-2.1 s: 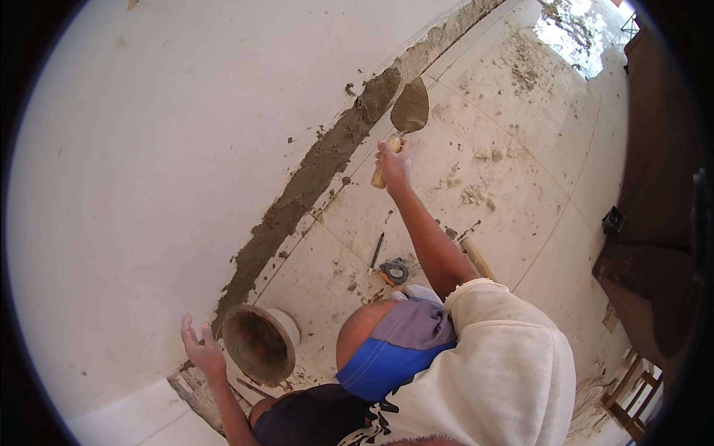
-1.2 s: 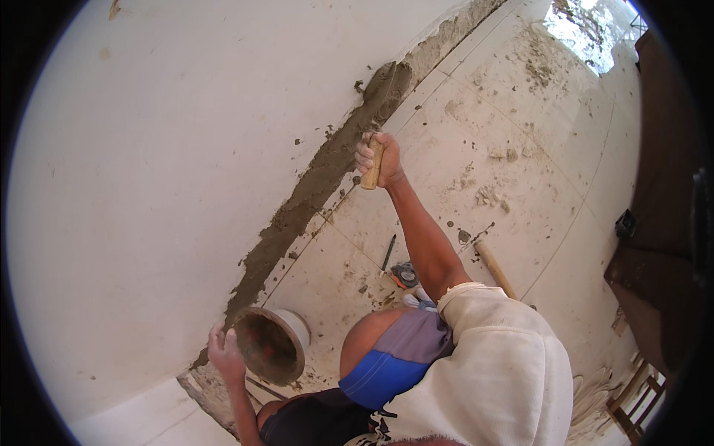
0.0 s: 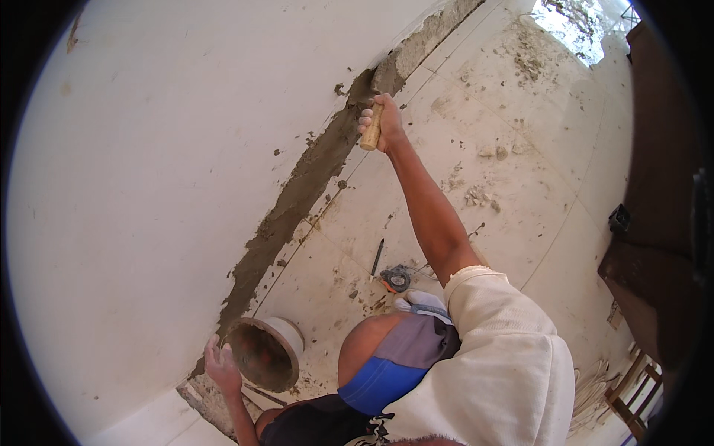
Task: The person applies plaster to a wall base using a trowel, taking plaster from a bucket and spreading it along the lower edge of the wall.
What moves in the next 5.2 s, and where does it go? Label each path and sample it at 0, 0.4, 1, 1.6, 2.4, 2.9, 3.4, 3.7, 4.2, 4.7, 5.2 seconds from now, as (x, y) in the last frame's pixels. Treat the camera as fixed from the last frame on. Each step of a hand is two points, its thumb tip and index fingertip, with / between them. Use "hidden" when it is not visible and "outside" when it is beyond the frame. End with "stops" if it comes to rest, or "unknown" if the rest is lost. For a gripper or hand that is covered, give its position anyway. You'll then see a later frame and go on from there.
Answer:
trowel with wooden handle: (377, 94) (366, 127) (357, 132) (411, 87) (390, 93) (335, 143) (339, 143) (357, 131) (355, 143) (301, 281) (273, 308)
plaster bucket with wire handle: (264, 353) (264, 353) (264, 353) (264, 353) (264, 353) (264, 353) (264, 353) (264, 353) (264, 353) (264, 353) (272, 336)
left hand: (225, 348)/(215, 336) (229, 340)/(218, 326) (225, 345)/(212, 331) (228, 341)/(215, 327) (227, 342)/(214, 327) (227, 341)/(214, 326) (220, 350)/(205, 338) (221, 352)/(205, 341) (220, 358)/(205, 354) (256, 372)/(259, 363) (250, 347)/(240, 336)
right hand: (377, 97)/(372, 102) (369, 140)/(362, 143) (355, 144)/(349, 148) (416, 91)/(410, 95) (387, 101)/(382, 105) (333, 165)/(331, 167) (332, 153)/(329, 155) (356, 141)/(352, 145) (358, 142)/(347, 153) (320, 300)/(323, 297) (298, 305)/(290, 300)

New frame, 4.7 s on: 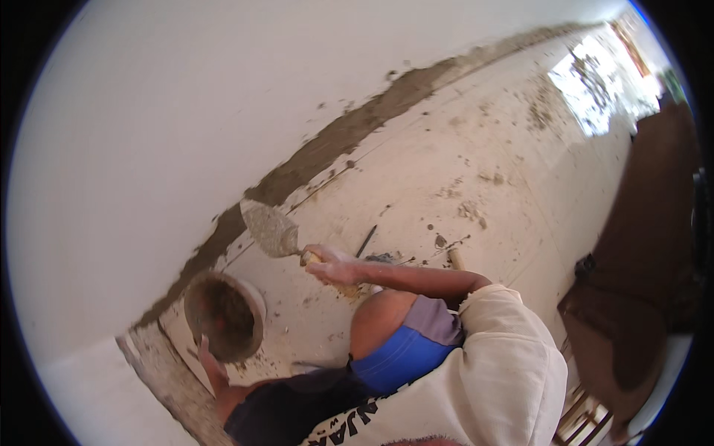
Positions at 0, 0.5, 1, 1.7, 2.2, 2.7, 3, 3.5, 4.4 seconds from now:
trowel with wooden handle: (290, 244) (248, 268) (250, 277) (255, 260) (288, 281) (298, 295) (280, 288) (273, 276) (276, 270)
plaster bucket with wire handle: (225, 316) (241, 297) (246, 299) (249, 300) (253, 292) (253, 293) (249, 299) stops
left hand: (205, 336)/(209, 328) (214, 304)/(204, 290) (225, 297)/(211, 280) (232, 294)/(215, 277) (246, 283)/(229, 265) (249, 289)/(232, 270) (238, 295)/(223, 276) stops
right hand: (306, 268)/(307, 267) (278, 270)/(269, 263) (281, 281)/(268, 273) (296, 278)/(280, 263) (317, 287)/(307, 276) (320, 302)/(316, 294) (312, 291)/(295, 282) (302, 276)/(289, 270) (305, 282)/(296, 269)

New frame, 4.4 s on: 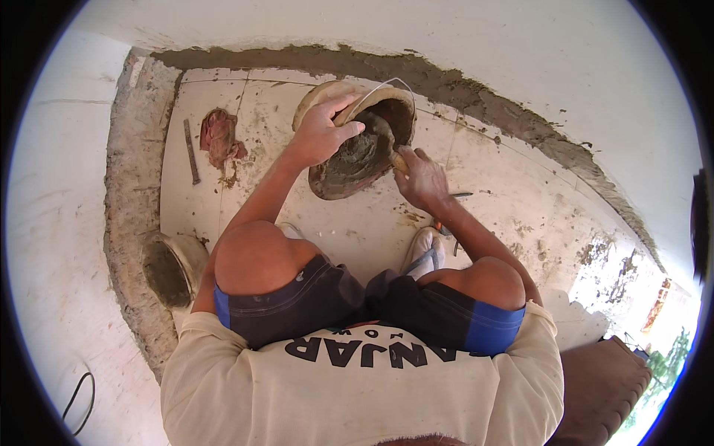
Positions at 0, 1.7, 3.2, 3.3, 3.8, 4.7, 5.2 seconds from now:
trowel with wooden handle: (386, 139) (556, 231) (579, 189) (577, 183) (582, 182) (574, 162) (565, 184)
plaster bucket with wire handle: (356, 138) (314, 113) stops
left hand: (362, 126)/(357, 96) (247, 49)/(213, 41) unknown
right hand: (400, 174)/(401, 157) (541, 240)/(544, 233) (571, 188)/(570, 187) (568, 182)/(568, 183) (571, 179)/(572, 177) (564, 156)/(563, 159) (559, 181)/(558, 181)

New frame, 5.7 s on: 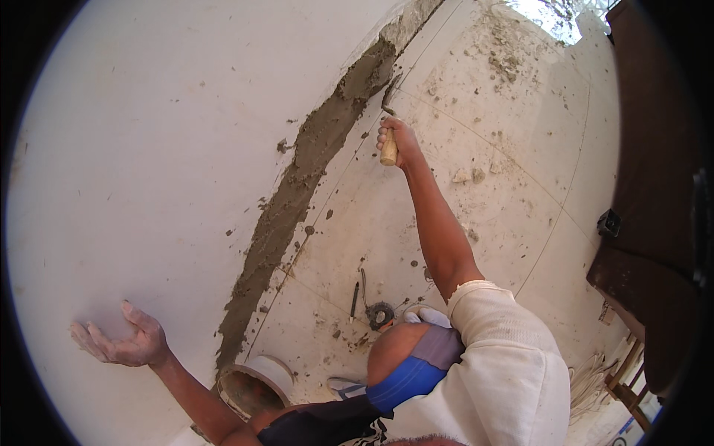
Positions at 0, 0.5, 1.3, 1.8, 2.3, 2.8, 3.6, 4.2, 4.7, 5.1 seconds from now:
trowel with wooden handle: (387, 111) (387, 84) (392, 107) (366, 105) (376, 115) (362, 118) (394, 102) (379, 66) (388, 90) (376, 94)
right hand: (382, 122)/(383, 122) (381, 93)/(383, 94) (383, 119)/(384, 120) (357, 125)/(358, 121) (377, 135)/(373, 130) (357, 134)/(357, 131) (396, 118)/(391, 114) (367, 78)/(369, 79) (383, 99)/(384, 99) (372, 107)/(372, 106)

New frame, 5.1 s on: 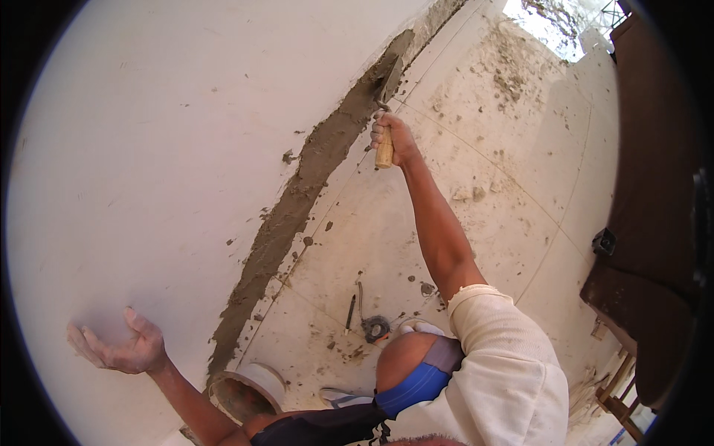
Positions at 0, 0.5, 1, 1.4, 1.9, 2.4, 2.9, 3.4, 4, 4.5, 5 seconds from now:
trowel with wooden handle: (384, 107) (402, 104) (397, 88) (402, 94) (372, 128) (382, 125) (346, 137) (346, 300) (256, 361) (286, 377) (259, 359)
plaster bucket with wire handle: (247, 394) (247, 394) (247, 394) (247, 394) (247, 394) (247, 394) (247, 394) (247, 394) (254, 385) stops
left hand: (117, 305)/(84, 324) (113, 305)/(82, 323) (117, 304)/(81, 325) (116, 301)/(82, 320) (123, 299)/(84, 319) (127, 295)/(85, 312) (134, 292)/(89, 310) (189, 390)/(163, 395) (244, 409)/(234, 404) (243, 400)/(230, 392) (248, 394)/(234, 385)
right hand: (379, 119)/(379, 119) (402, 120)/(398, 115) (394, 93)/(397, 94) (400, 104)/(397, 103) (367, 136)/(367, 138) (377, 134)/(377, 134) (342, 151)/(345, 154) (362, 310)/(356, 305) (288, 363)/(270, 354) (298, 370)/(288, 368) (279, 356)/(272, 352)

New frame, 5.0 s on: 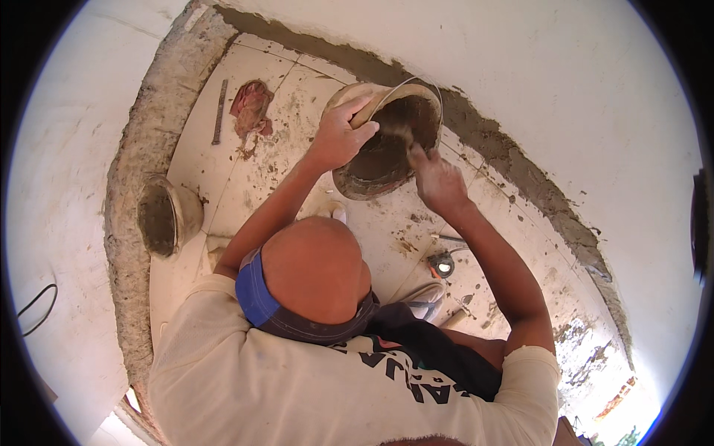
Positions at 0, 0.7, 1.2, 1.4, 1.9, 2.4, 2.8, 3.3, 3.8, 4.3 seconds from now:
trowel with wooden handle: (404, 136) (428, 147) (424, 193) (415, 193) (453, 144) (412, 203) (470, 241) (558, 312) (589, 278) (574, 296)
plaster bucket with wire handle: (382, 139) (387, 139) (405, 139) (409, 138) (396, 124) (409, 138) (382, 122) (358, 115) stops
left hand: (373, 126)/(373, 100) (392, 144)/(393, 115) (402, 173)/(418, 147) (400, 166)/(413, 141) (382, 136)/(385, 108) (388, 139)/(388, 116) (334, 106)/(330, 93) (273, 78)/(257, 73) (498, 34)/outside (650, 148)/(686, 158)
right hand: (422, 170)/(419, 157) (428, 183)/(432, 167) (424, 214)/(415, 201) (416, 214)/(401, 198) (455, 186)/(462, 163) (424, 232)/(411, 221) (480, 279)/(463, 264) (549, 310)/(552, 305) (588, 269)/(585, 273) (574, 297)/(570, 291)

